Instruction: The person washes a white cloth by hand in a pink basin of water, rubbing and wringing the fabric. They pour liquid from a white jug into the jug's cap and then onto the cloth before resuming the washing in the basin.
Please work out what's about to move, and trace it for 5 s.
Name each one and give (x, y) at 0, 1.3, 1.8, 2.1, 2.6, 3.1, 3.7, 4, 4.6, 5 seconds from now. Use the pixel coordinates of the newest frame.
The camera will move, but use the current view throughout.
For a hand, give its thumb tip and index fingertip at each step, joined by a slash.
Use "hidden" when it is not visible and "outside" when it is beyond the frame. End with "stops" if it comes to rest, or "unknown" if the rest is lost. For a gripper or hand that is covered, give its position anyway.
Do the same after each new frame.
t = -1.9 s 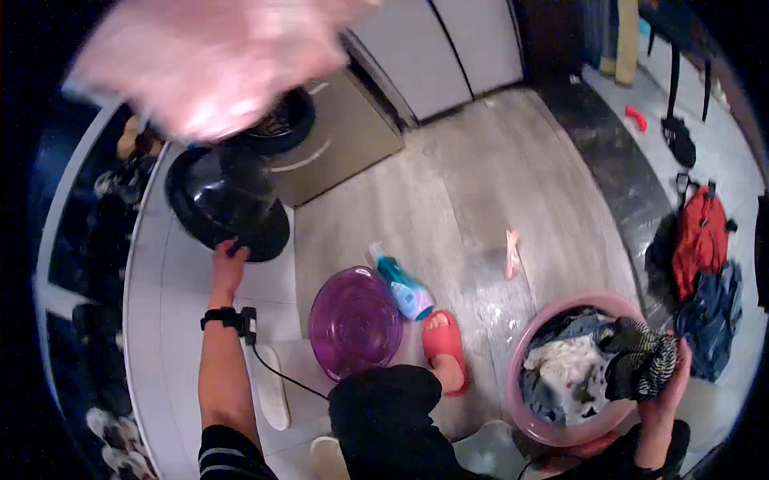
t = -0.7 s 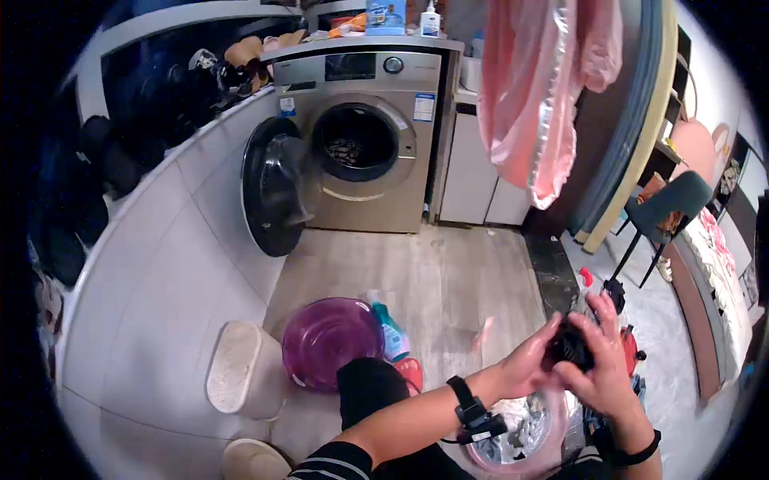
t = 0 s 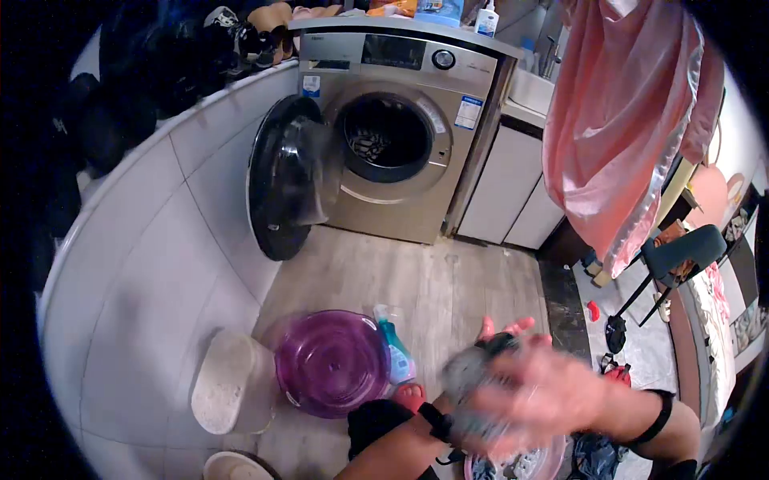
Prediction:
white cloth with green lettering: (513, 448) (513, 448) (513, 448) (513, 448) (513, 439) (502, 463) (537, 448) (518, 459) (553, 460) (596, 452)
left hand: (484, 318)/(536, 321) (566, 349)/(581, 362) (716, 364)/(721, 363) (599, 373)/(600, 380) (613, 367)/(614, 378) (623, 366)/(626, 374) (613, 352)/(617, 361) (609, 352)/(612, 362) (609, 394)/(608, 399) (586, 424)/(581, 433)
right hand: (509, 401)/(483, 397) (645, 423)/(645, 419) (587, 453)/(583, 449) (554, 458)/(549, 458) (500, 447)/(512, 442) outside (538, 459)/(546, 450) (502, 475)/(516, 459) (551, 472)/(557, 460) (605, 459)/(612, 445)

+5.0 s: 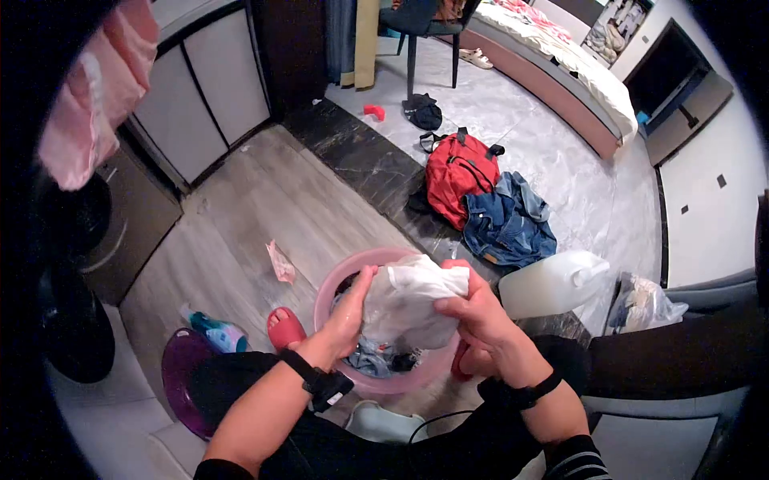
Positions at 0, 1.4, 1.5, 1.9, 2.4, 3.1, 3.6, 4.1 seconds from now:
white cloth with green lettering: (408, 300) (384, 289) (388, 289) (409, 302) (410, 270) (424, 290) (423, 291) (395, 276)
left hand: (365, 268)/(390, 272) (371, 262)/(402, 264) (381, 267)/(406, 270) (400, 269)/(416, 287) (312, 209)/(331, 239) (408, 316)/(398, 303) (387, 264)/(388, 263) (342, 221)/(348, 220)
right hand: (433, 305)/(436, 268) (377, 317)/(389, 276) (381, 310)/(388, 277) (437, 250)/(413, 261) (508, 236)/(481, 241) (442, 244)/(420, 257) (473, 240)/(453, 248) (454, 278)/(462, 275)

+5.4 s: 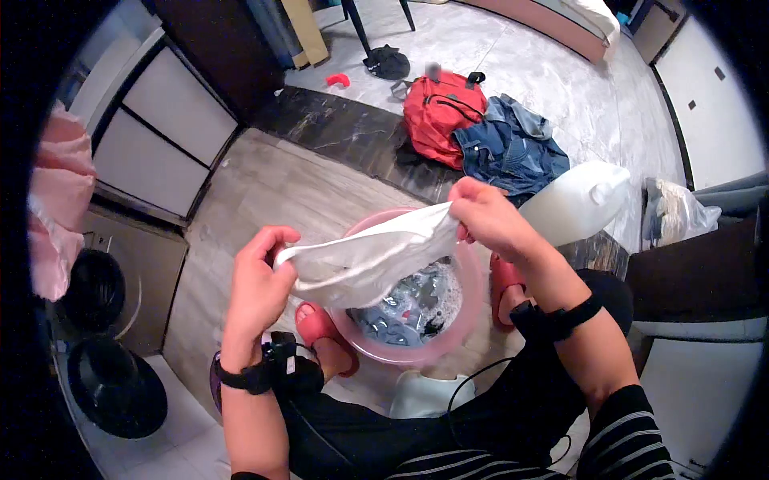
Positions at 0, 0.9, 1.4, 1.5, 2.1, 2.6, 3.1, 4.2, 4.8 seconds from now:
white cloth with green lettering: (367, 258) (335, 254) (374, 272) (372, 276) (351, 248) (368, 295) (368, 286) (368, 250) (413, 283)
left hand: (288, 263)/(293, 239) (267, 234)/(319, 209) (270, 236)/(347, 209) (265, 233)/(341, 208) (264, 254)/(313, 202) (295, 272)/(365, 235) (293, 256)/(377, 230) (268, 228)/(342, 208) (361, 246)/(385, 238)
right hand: (451, 210)/(450, 210) (408, 369)/(399, 361) (427, 261)/(421, 244) (429, 264)/(429, 264) (441, 250)/(445, 246) (418, 285)/(411, 274) (429, 294)/(423, 291) (467, 187)/(467, 171) (416, 254)/(411, 256)

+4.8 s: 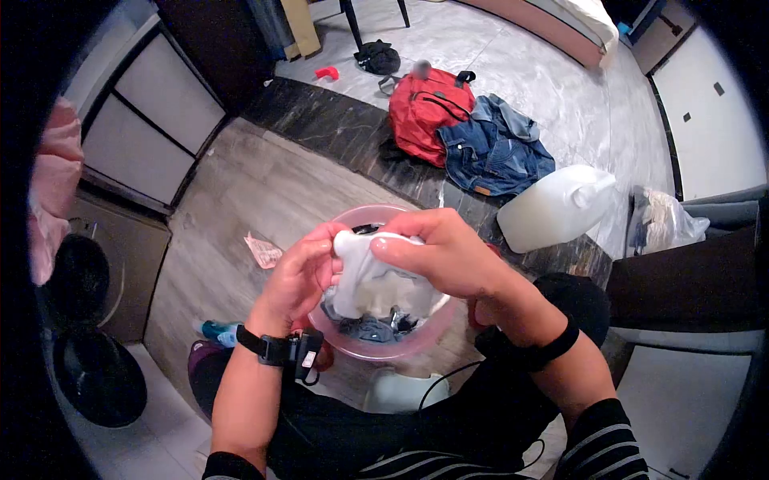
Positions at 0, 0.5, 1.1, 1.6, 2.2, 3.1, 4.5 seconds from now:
white cloth with green lettering: (375, 278) (436, 227) (356, 269) (389, 270) (395, 225) (363, 263) (341, 244)
left hand: (326, 239)/(351, 232) (353, 259)/(354, 247) (358, 247)/(362, 227) (368, 283)/(358, 229) (319, 231)/(336, 225) (318, 228)/(347, 232) (318, 252)/(335, 209)
right hand: (376, 249)/(374, 251) (499, 145)/(478, 151) (377, 263)/(369, 226) (387, 240)/(374, 246) (459, 169)/(451, 172) (400, 221)/(398, 227) (386, 269)/(385, 239)

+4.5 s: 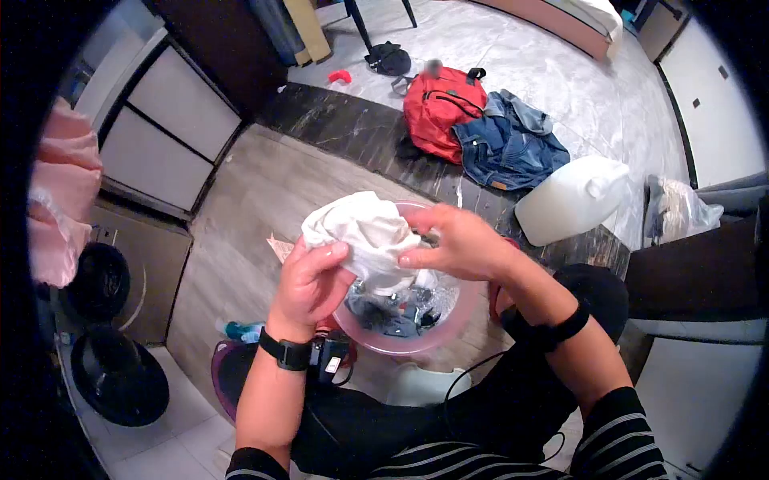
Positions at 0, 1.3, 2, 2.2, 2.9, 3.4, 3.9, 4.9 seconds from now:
white cloth with green lettering: (364, 238) (416, 221) (332, 255) (335, 257) (380, 234) (407, 257) (386, 271) (382, 283)
small white jug cap: (600, 186) (600, 186) (600, 186) (600, 186) (600, 186) (600, 186) (576, 186) (480, 190)
left hand: (343, 244)/(357, 204) (318, 237)/(307, 233) (274, 213)/(297, 198) (276, 215)/(304, 201) (284, 211)/(311, 216) (305, 230)/(333, 234) (301, 238)/(329, 236) (349, 244)/(395, 244)
right hand: (407, 260)/(406, 232) (464, 174)/(456, 169) (407, 353)/(390, 338) (388, 351)/(383, 336) (469, 175)/(466, 193) (445, 201)/(446, 212) (554, 158)/(576, 143) (475, 215)/(481, 168)

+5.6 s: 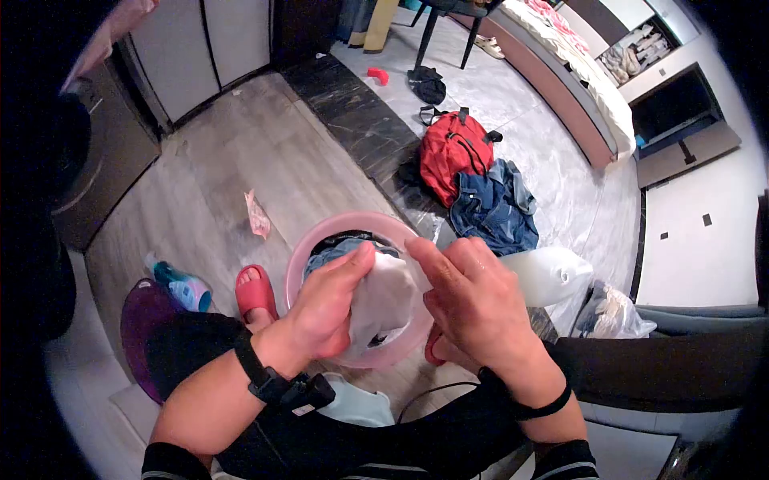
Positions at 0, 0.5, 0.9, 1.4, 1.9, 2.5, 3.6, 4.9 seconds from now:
small white jug cap: (466, 255) (411, 263) (434, 254) (471, 245) (495, 242) (424, 252) (442, 260) (486, 261)
right hand: (433, 284)/(416, 247) (440, 285)/(403, 243) (461, 277)/(418, 228) (499, 275)/(449, 213) (522, 266)/(471, 206) (441, 274)/(417, 235) (448, 282)/(439, 241) (472, 278)/(482, 247)

